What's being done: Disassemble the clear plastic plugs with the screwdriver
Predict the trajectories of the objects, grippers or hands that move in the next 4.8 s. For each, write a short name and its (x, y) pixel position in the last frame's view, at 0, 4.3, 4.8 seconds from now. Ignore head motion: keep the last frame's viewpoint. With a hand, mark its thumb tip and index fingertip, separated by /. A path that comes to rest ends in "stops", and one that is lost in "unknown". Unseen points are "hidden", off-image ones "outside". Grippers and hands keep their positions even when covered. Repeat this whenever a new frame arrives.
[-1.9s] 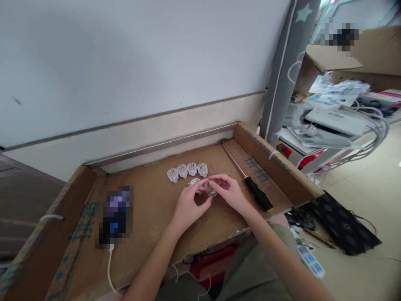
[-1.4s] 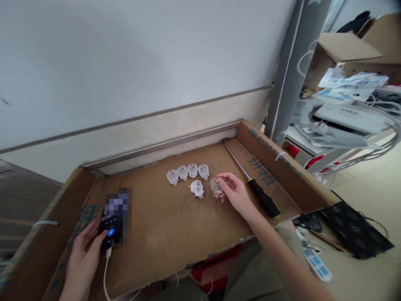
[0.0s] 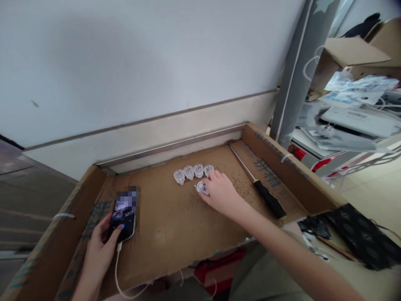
right hand: (202, 192)/(202, 187) (230, 200)/(223, 200) (227, 194)/(221, 195)

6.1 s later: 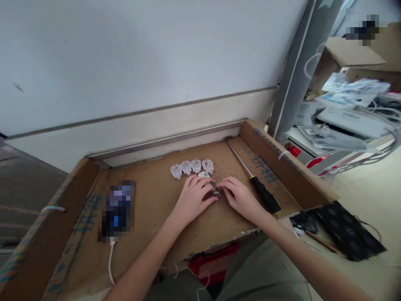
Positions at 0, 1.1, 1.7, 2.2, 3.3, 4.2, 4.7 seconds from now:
clear plastic plug cover: (216, 190) (216, 189) (214, 185) (219, 179) (218, 176) stops
left hand: (217, 200)/(214, 194) (215, 197)/(218, 192) (210, 194)/(213, 186) unknown
right hand: (225, 189)/(217, 189) (229, 190)/(220, 192) (221, 180)/(216, 175) (222, 179)/(217, 171) (219, 175)/(215, 166) (221, 169)/(218, 169) (223, 173)/(218, 163)

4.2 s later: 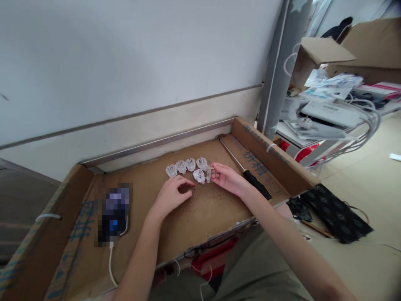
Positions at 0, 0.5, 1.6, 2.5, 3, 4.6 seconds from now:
left hand: (190, 190)/(193, 187) (176, 171)/(176, 167) (203, 179)/(203, 175) (206, 173)/(205, 170) (199, 168)/(199, 164) (209, 179)/(211, 168)
right hand: (214, 165)/(211, 166) (216, 168)/(211, 159) (218, 163)/(213, 159) (209, 173)/(209, 168) (210, 173)/(206, 165) (215, 166)/(211, 165)

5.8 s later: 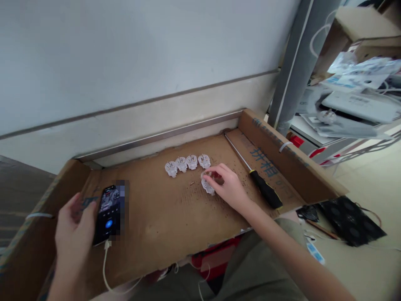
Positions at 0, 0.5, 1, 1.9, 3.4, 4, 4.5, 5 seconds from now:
right hand: (206, 179)/(205, 175) (206, 180)/(204, 176) (206, 181)/(206, 177) (203, 187)/(202, 182) (202, 187)/(203, 183) (203, 187)/(200, 182) (203, 185)/(204, 176) (207, 181)/(205, 176)

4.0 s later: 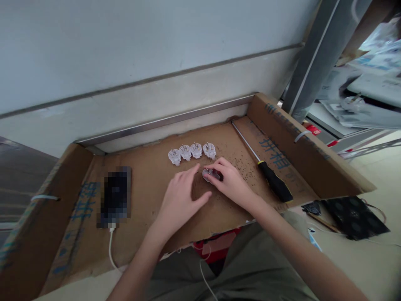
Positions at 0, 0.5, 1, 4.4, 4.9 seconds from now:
left hand: (205, 192)/(199, 167) (213, 185)/(209, 166) (204, 173)/(204, 168) (110, 201)/(107, 193) (109, 202)/(104, 192)
right hand: (206, 176)/(204, 170) (207, 174)/(208, 165) (212, 170)/(209, 165) unknown

